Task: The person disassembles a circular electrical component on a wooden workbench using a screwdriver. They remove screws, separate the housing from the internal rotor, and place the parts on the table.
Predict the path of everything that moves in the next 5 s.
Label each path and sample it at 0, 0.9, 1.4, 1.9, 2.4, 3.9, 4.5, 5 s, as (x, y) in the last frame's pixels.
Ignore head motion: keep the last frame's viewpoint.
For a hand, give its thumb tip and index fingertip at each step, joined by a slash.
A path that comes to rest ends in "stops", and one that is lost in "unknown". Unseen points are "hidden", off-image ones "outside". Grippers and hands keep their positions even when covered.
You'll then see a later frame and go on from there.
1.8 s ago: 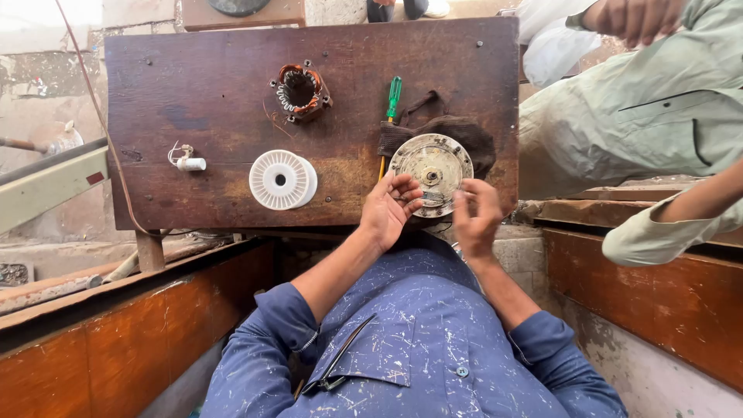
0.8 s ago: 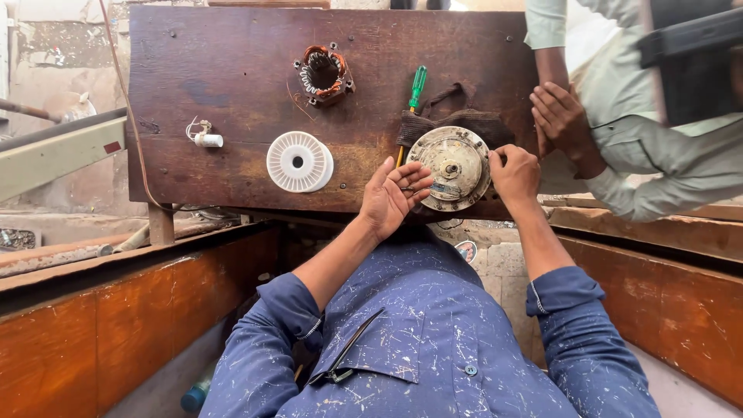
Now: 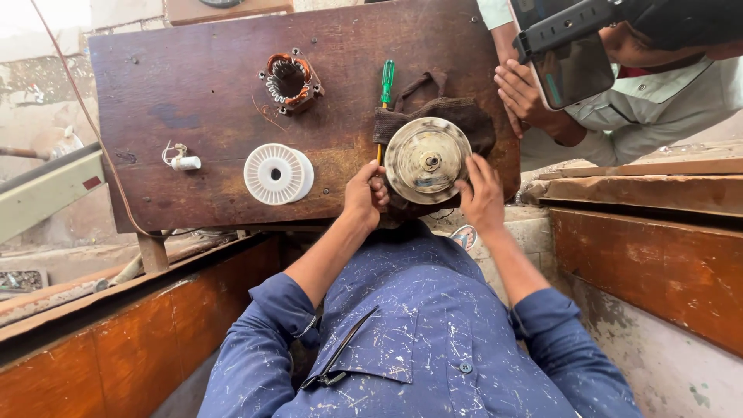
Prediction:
green-handled yellow screwdriver: (383, 114) (383, 114) (383, 114) (365, 127) (553, 214) (509, 213) (488, 202) (429, 173)
left hand: (374, 162)/(378, 172) (372, 175)/(372, 181) (376, 169)/(369, 172) (364, 173)/(358, 176) (446, 216)/(434, 177) (442, 199)/(413, 145) (442, 200)/(414, 147) (439, 203)/(419, 151)
right hand: (456, 179)/(469, 157) (461, 179)/(468, 178) (465, 182)/(469, 178) (462, 186)/(466, 176) (565, 226)/(656, 207) (527, 231)/(563, 229) (508, 219)/(538, 208) (456, 203)/(464, 220)

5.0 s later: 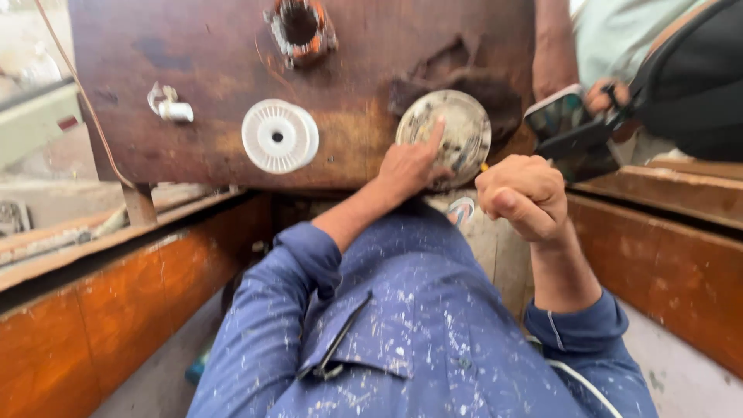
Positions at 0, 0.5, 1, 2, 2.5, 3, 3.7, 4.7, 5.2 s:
green-handled yellow screwdriver: (486, 168) (510, 197) (529, 197) (405, 91) (404, 98) stops
left hand: (452, 180)/(439, 120) (458, 169)/(449, 120) (514, 185)/(518, 164) (386, 116)/(373, 122) (348, 104)/(351, 97) (358, 99)/(354, 75) (369, 170)/(350, 141) (451, 173)/(438, 111) (459, 168)/(460, 84)
right hand: (499, 200)/(497, 216) (543, 194)/(556, 181) (518, 182)/(536, 169) (476, 162)/(483, 153) (470, 157)/(473, 152) (478, 162)/(482, 155) (480, 161)/(488, 158) stops

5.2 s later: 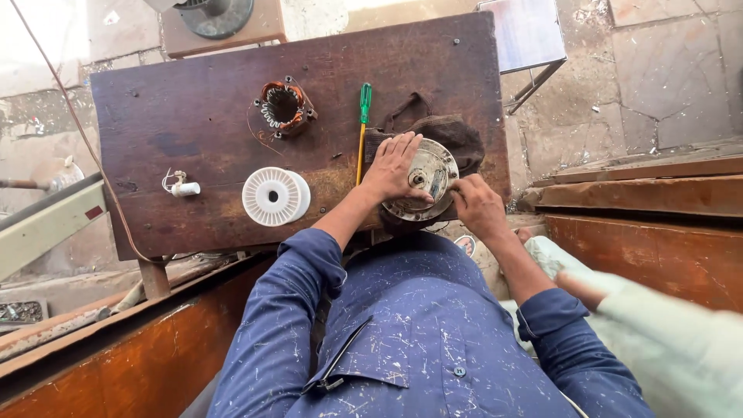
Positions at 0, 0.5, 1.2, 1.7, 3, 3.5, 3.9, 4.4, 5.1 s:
round cream fan motor housing: (418, 179) (415, 182) (413, 184) (412, 186) (385, 196) (385, 193) (394, 198) (414, 187) (414, 187)
left hand: (431, 204)/(417, 133) (431, 202)/(406, 136) (430, 203)/(405, 137) (429, 204)/(405, 139) (387, 206)/(362, 153) (389, 204)/(362, 151) (379, 203)/(364, 185) (388, 222)/(396, 221) (346, 156)/(343, 156)
right hand: (450, 194)/(452, 186) (454, 188)/(448, 180) (450, 189)/(448, 179) (450, 189)/(447, 182) (413, 195)/(415, 187) (419, 193)/(416, 193) (405, 195)/(405, 192) (399, 226)/(398, 218) (462, 200)/(468, 191)

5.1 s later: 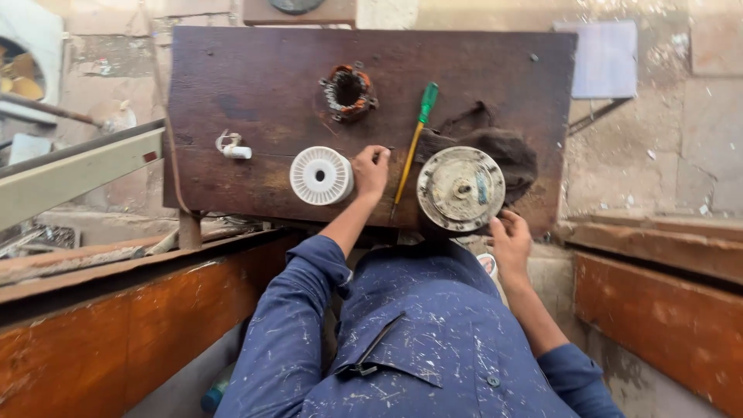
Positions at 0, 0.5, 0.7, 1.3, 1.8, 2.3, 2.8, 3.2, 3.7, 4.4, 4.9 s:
left hand: (385, 150)/(382, 149) (451, 206)/(434, 163) (453, 217)/(437, 158) (448, 208)/(419, 160) (405, 203)/(401, 186) (404, 204)/(403, 189) (405, 203)/(403, 188) (405, 206)/(404, 191) (403, 207)/(402, 192) (403, 205)/(401, 191) (407, 205)/(408, 194)
right hand: (494, 219)/(501, 211) (509, 173)/(508, 164) (493, 200)/(495, 195) (480, 215)/(487, 213) (481, 213)/(488, 211) (479, 215)/(485, 211) (482, 215)/(481, 206) (478, 212)/(485, 209) (479, 214)/(481, 208) (483, 215)/(482, 208) (497, 209)/(496, 206)

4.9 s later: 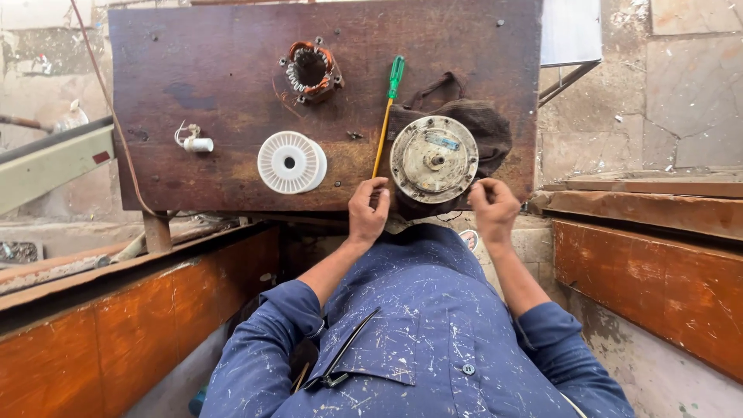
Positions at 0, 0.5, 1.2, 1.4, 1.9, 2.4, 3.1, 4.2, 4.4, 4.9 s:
round cream fan motor housing: (434, 159) (436, 158) (454, 149) (449, 158) (445, 164) (438, 165) (447, 160) stops
left hand: (386, 189)/(385, 178) (375, 177)/(379, 181) (353, 153)/(355, 148) (359, 149)/(358, 145) (361, 144)/(359, 136) (369, 145)/(362, 135) (421, 139)/(418, 121) (428, 127)/(424, 127) stops
right hand: (476, 186)/(474, 183) (423, 161)/(437, 154) (500, 139)/(477, 151) (494, 139)/(478, 154) (490, 146)/(474, 161) (485, 143)/(467, 160) (438, 158)/(445, 161) (490, 179)/(492, 173) (477, 183)/(483, 178) (476, 182)/(481, 181)

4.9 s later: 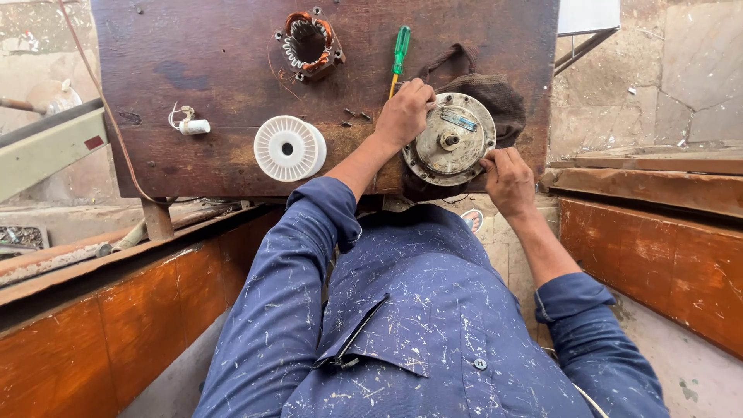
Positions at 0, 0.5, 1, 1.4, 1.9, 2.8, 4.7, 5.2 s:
round cream fan motor housing: (449, 139) (446, 142) (446, 142) (446, 142) (446, 142) (447, 140) hidden (410, 139)
green-handled yellow screwdriver: (394, 84) (394, 84) (384, 87) (371, 86) (377, 101) (395, 92) stops
left hand: (430, 103)/(429, 102) (394, 118)/(387, 120) (381, 140)/(374, 141) (370, 153)/(368, 154) (373, 162)/(369, 163) (416, 131)/(417, 113) unknown
right hand: (483, 160)/(488, 159) (493, 168)/(498, 168) (415, 181)/(426, 179) (422, 178)/(425, 177) (419, 180)/(422, 174) (420, 188)/(428, 181) unknown

